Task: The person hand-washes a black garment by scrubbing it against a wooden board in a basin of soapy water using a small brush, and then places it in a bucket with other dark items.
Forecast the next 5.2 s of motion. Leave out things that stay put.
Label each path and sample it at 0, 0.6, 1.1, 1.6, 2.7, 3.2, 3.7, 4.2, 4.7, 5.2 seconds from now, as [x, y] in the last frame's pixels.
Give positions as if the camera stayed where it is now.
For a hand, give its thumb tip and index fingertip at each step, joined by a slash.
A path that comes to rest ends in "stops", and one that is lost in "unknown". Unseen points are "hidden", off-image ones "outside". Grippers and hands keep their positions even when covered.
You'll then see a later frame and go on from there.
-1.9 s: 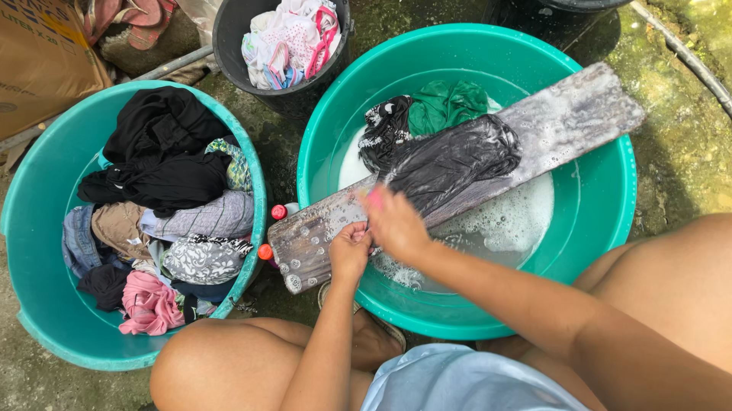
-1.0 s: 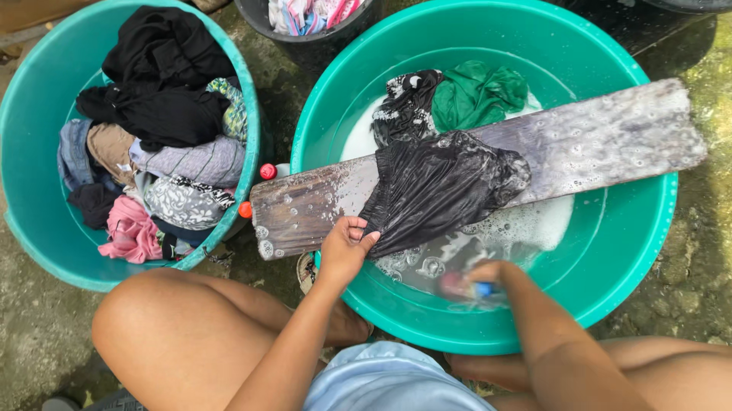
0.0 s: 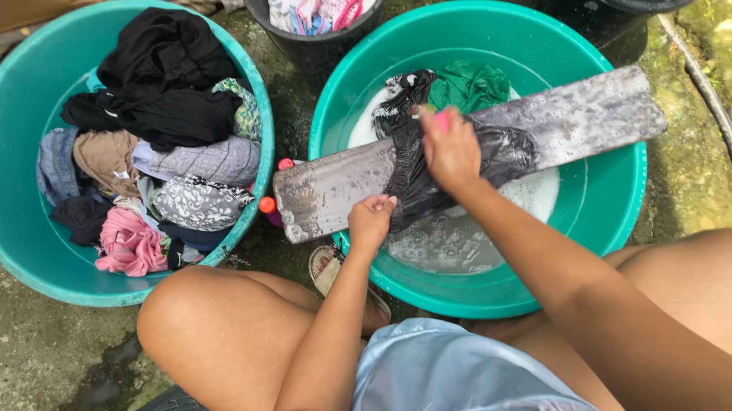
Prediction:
plain black garment: [452, 163] [445, 173] [461, 173] [505, 166] [472, 195] [512, 233] [470, 257] [465, 217] [498, 215] [526, 234]
pink, yellow and blue scrubber: [440, 123] [465, 145] [583, 133] stops
left hand: [395, 204]/[388, 204] [397, 206]/[389, 206] [424, 206]/[430, 197] [496, 171]/[493, 146] [452, 177]/[466, 180] [481, 180]/[482, 197] [460, 185]/[467, 197] [447, 150]/[458, 173] [477, 159]/[468, 182] [430, 215]/[403, 218]
right hand: [427, 139]/[420, 108] [456, 169]/[442, 151] [466, 166]/[480, 152] [530, 182]/[505, 167] [472, 181]/[480, 193] [609, 147]/[586, 168] [487, 156]/[477, 185] [478, 161]/[464, 178] [504, 135]/[475, 155] [607, 162]/[612, 177]

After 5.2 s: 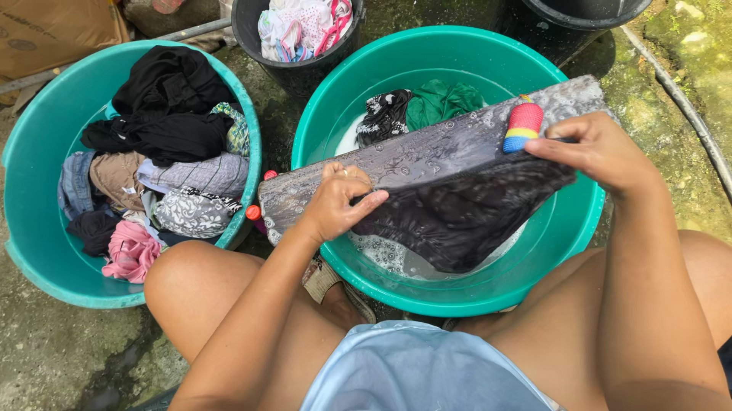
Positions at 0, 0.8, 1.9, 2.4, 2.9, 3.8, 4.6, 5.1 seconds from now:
plain black garment: [460, 211] [433, 171] [432, 162] [432, 162] [411, 162] [424, 153] [430, 154] [411, 161]
pink, yellow and blue scrubber: [523, 127] [407, 140] [514, 130] [437, 206] [468, 179] [362, 172] [391, 141] [551, 180]
left hand: [383, 202]/[362, 207] [385, 199]/[351, 163] [445, 231]/[422, 213] [424, 221]/[425, 219] [405, 149]/[410, 130] [366, 199]/[356, 192] [371, 205]/[355, 196] [364, 198]/[348, 187]
right hand: [532, 147]/[543, 162] [411, 164]/[393, 142] [507, 123]/[522, 102] [439, 189]/[421, 177] [468, 162]/[434, 163] [374, 190]/[362, 152] [386, 152]/[380, 126] [546, 167]/[542, 177]

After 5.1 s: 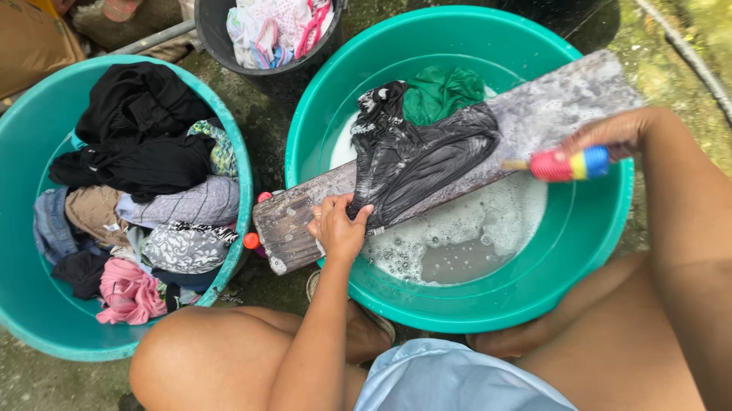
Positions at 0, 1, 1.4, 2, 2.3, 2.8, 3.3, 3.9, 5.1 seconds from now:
plain black garment: [417, 163] [422, 149] [442, 141] [420, 153] [426, 158] [412, 166] [405, 164] [417, 153] [411, 173]
pink, yellow and blue scrubber: [568, 164] [421, 263] [365, 183] [506, 105] [436, 172] [422, 157] [472, 101] [484, 144] [457, 83]
left hand: [371, 209]/[352, 199] [369, 195]/[353, 187] [363, 198]/[358, 196] [366, 190]/[360, 192] [374, 147]/[361, 153] [364, 208]/[353, 217] [365, 206]/[353, 215] [375, 171]/[372, 162] [357, 202]/[349, 215]
right hand: [564, 153]/[557, 161] [412, 253]/[398, 271] [368, 204]/[357, 173] [487, 111]/[501, 78] [428, 182]/[422, 169] [417, 168]/[400, 146] [457, 110]/[462, 87] [472, 132]/[498, 118] [437, 90]/[448, 72]

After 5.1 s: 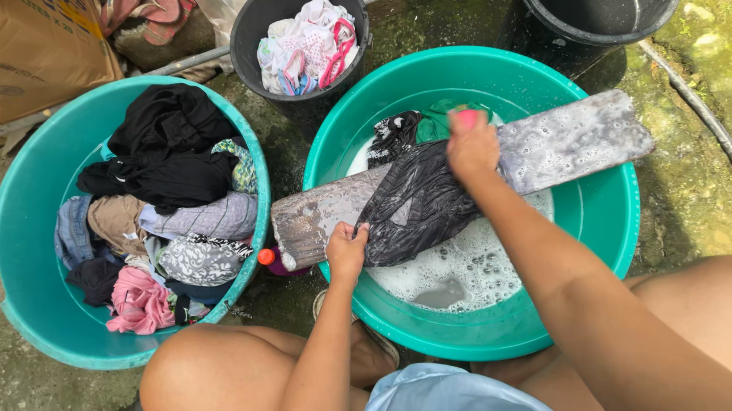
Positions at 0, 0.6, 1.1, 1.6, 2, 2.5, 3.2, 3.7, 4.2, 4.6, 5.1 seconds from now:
plain black garment: [420, 202] [444, 195] [418, 228] [426, 260] [475, 234] [426, 246] [432, 199] [397, 231] [451, 221] [439, 247] [445, 244]
pink, yellow and blue scrubber: [467, 122] [549, 137] [547, 160] stops
left hand: [366, 227]/[358, 239] [383, 217]/[376, 219] [389, 206]/[411, 219] [425, 209]/[438, 227] [434, 181]/[417, 217] [416, 193]/[429, 207] [364, 166]/[410, 162] [420, 191]/[430, 204] [398, 171]/[448, 170] [390, 186]/[433, 196] [452, 218]/[465, 228]
right hand: [447, 127]/[458, 112] [499, 148]/[510, 125] [445, 169]/[446, 190] [420, 183]/[429, 194] [530, 171]/[512, 169] [403, 224]/[420, 237] [456, 236]/[461, 220] [393, 214]/[400, 237] [495, 155]/[472, 174] [480, 189]/[461, 191] [470, 197]/[480, 224]

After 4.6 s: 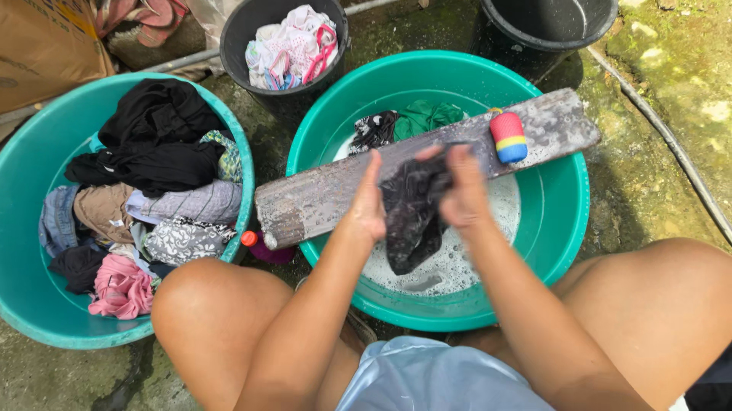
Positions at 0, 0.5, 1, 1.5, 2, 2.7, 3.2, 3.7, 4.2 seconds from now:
plain black garment: [414, 211] [421, 218] [462, 225] [406, 286] [462, 233] [423, 236] [412, 224] [311, 163] [94, 236]
left hand: [370, 153]/[409, 166] [428, 194]/[440, 203] [389, 217]/[383, 220] [402, 301]/[398, 260] [467, 235]/[452, 200] [417, 204]/[426, 212] [381, 204]/[388, 208] [230, 160]/[248, 160] [290, 178]/[293, 163]
right hand: [450, 155]/[434, 159] [443, 171]/[454, 197] [472, 200]/[480, 208] [389, 252]/[399, 256] [472, 208]/[450, 214] [434, 190]/[429, 214] [392, 204]/[395, 222] [282, 141]/[263, 158] [276, 184]/[277, 178]

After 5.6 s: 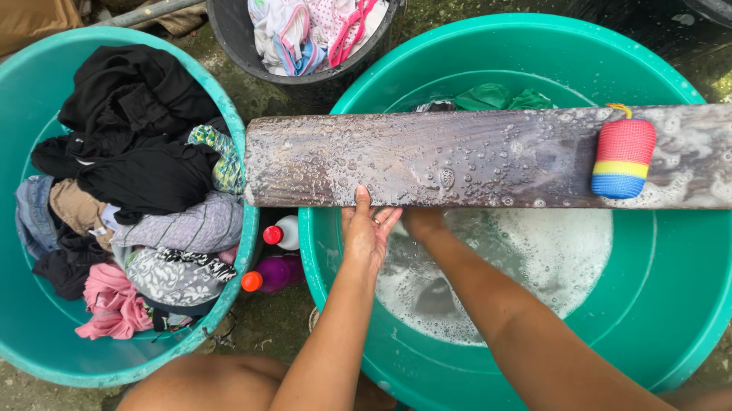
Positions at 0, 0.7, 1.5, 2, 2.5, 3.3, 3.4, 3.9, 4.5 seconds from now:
wooden board: [515, 158] [487, 201] [524, 246] stops
black garment with white pattern: [436, 107] [484, 305] [473, 320] [497, 296] [542, 282] [500, 306] [489, 295] [491, 311] [499, 294]
green garment: [501, 98] [484, 227] outside stops
left hand: [360, 187]/[365, 191] [372, 247]/[392, 249] [554, 347]/[523, 346] [541, 332]/[540, 317] [570, 332]/[610, 322] [566, 339]/[561, 322] [499, 330]/[509, 306] [504, 289]/[519, 299] outside
right hand: [410, 221]/[403, 198] [509, 324]/[500, 314] [512, 305]/[493, 287] [511, 360]/[538, 328] [607, 276]/[579, 281] [565, 408]/[578, 330] [549, 384]/[564, 348] [531, 297]/[532, 314] [501, 284]/[471, 281]

